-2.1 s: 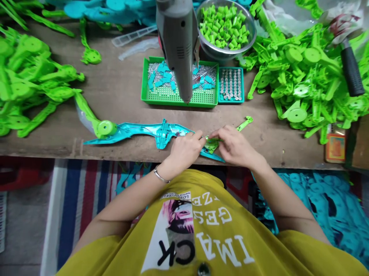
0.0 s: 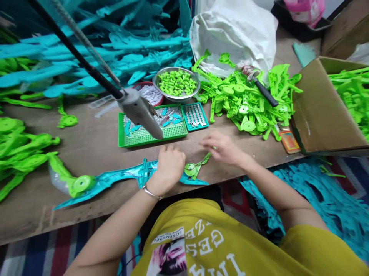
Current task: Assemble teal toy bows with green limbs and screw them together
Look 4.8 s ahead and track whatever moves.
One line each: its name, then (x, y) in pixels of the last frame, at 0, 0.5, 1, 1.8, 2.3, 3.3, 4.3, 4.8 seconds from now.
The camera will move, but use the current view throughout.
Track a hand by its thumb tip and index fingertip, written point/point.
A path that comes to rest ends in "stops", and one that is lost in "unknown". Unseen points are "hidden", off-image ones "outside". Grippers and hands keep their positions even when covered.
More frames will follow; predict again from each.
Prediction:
green limb inner half: (199, 164) (199, 164) (199, 164) (205, 159) stops
clear plastic blade insert: hidden hidden (196, 83) (218, 157) (209, 159) (206, 162) (210, 158) (211, 160)
left hand: (179, 156)/(179, 162) (176, 158)/(177, 164) (176, 160)/(177, 165) (201, 181)/(198, 160) (200, 183)/(197, 161) (201, 181)/(200, 163) (195, 176)/(202, 166) (196, 182)/(201, 168)
right hand: (207, 146)/(197, 145) (217, 71)/(222, 75) (216, 93)/(207, 86) (218, 160)/(224, 151) (209, 160)/(216, 158) (205, 160)/(217, 146) (219, 141)/(223, 140) unknown

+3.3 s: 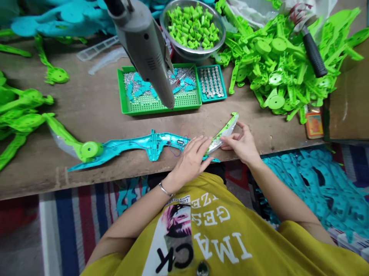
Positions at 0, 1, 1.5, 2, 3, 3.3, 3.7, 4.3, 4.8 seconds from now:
green limb inner half: (220, 135) (218, 133) (221, 135) (221, 136) (226, 130) (225, 130) (224, 131) (223, 132) (226, 132)
long green limb piece: hidden hidden hidden outside (243, 145) (244, 145) (242, 146) (244, 141) (221, 120)
left hand: (212, 157)/(214, 139) (207, 152)/(216, 143) (208, 157)/(217, 145) (204, 157)/(214, 149) (215, 152)/(217, 144) (214, 152)/(218, 143) (216, 152)/(220, 144) (217, 151)/(219, 140) (216, 143)/(204, 123)
right hand: (219, 136)/(233, 123) (237, 116)/(242, 116) unknown

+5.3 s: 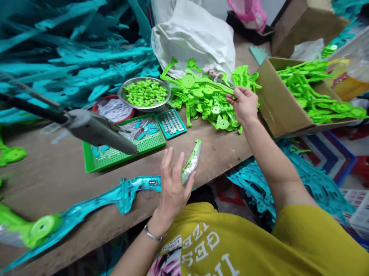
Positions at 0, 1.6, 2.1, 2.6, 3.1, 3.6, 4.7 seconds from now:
long green limb piece: (209, 83) (221, 92) stops
green limb cover with disc: hidden hidden hidden (351, 47) (200, 142) (195, 148) hidden
left hand: (194, 172)/(186, 153) (185, 185)/(186, 174) (179, 187)/(182, 178) (185, 189)/(188, 179) (191, 171)/(188, 161) (186, 167)/(184, 157) (185, 185)/(186, 179)
right hand: (235, 86)/(233, 90) (254, 60)/(256, 51) (300, 92)/(305, 90) (307, 68)/(306, 63) (184, 164)/(183, 163) (208, 122)/(207, 117) (301, 82)/(300, 88)

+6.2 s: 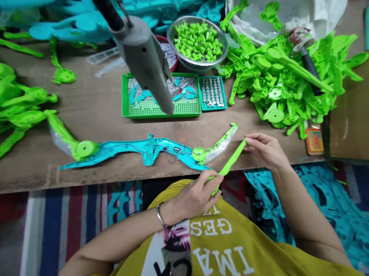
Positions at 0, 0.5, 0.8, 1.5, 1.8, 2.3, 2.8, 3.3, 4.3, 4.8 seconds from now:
teal toy bow body: (150, 150) (150, 150) (150, 150) (150, 150) (150, 150) (150, 150) (150, 150) (150, 150) (139, 152) (135, 149)
green limb cover with disc: (229, 165) (225, 153) (219, 143) (219, 143) (219, 142) (220, 141) (222, 139) (221, 141) (222, 143) (216, 145)
left hand: (219, 191)/(226, 177) (218, 172)/(221, 156) (211, 158)/(214, 144) (211, 158)/(212, 144) (216, 159)/(213, 139) (214, 158)/(214, 138) (213, 159)/(218, 140) (214, 158)/(215, 140) (199, 161)/(200, 154) (194, 160)/(196, 153)
right hand: (247, 140)/(248, 137) (242, 128)/(241, 126) (236, 123)/(238, 121) (232, 126)/(234, 122) (230, 127)/(235, 123) (230, 127)/(234, 124) (229, 128)/(237, 124) (230, 123)/(237, 123) (215, 148)/(220, 139) (227, 134)/(225, 131)

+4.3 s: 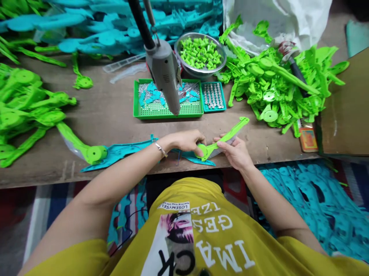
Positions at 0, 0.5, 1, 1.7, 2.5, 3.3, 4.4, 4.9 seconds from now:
teal toy bow body: (149, 147) (145, 145) (133, 144) (132, 148) stops
clear plastic blade insert: (225, 144) (220, 148) (209, 144) (200, 140) stops
green limb cover with disc: (223, 140) (218, 142) (205, 140) (197, 140) (197, 140) (197, 140) (198, 138) (190, 145)
grey electric screwdriver: (165, 75) (165, 75) (165, 75) (167, 79) (202, 58) (210, 62) (206, 61) (186, 126)
left hand: (202, 156)/(203, 151) (197, 156)/(199, 150) (185, 156)/(189, 150) (168, 140)/(175, 134) (172, 124)/(183, 118) (190, 95)/(195, 89) (184, 156)/(188, 146) (186, 157)/(186, 146)
right hand: (217, 143)/(221, 136) (228, 130)/(226, 129) (222, 118)/(221, 121) (169, 109)/(182, 76) (187, 77)/(196, 71) (194, 77)/(199, 75) (192, 81)/(198, 76) (178, 143)/(184, 147)

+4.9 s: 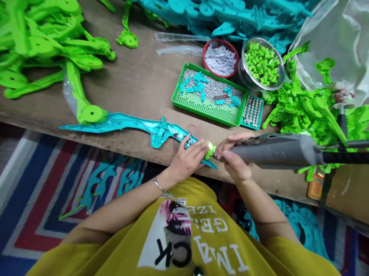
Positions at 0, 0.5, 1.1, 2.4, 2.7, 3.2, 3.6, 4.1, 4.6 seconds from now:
green limb cover with disc: (212, 149) (211, 149) (225, 146) (220, 148) (225, 145) stops
grey electric screwdriver: (271, 151) (280, 122) (288, 97) (276, 134) (299, 102) (283, 94) (336, 124) (304, 125) (293, 113)
left hand: (206, 161)/(211, 150) (205, 160)/(211, 151) (213, 165)/(216, 151) (213, 164)/(219, 151) (213, 166)/(218, 151) (213, 166)/(218, 152) (212, 165)/(219, 151) (212, 166)/(218, 151) (215, 167)/(220, 151)

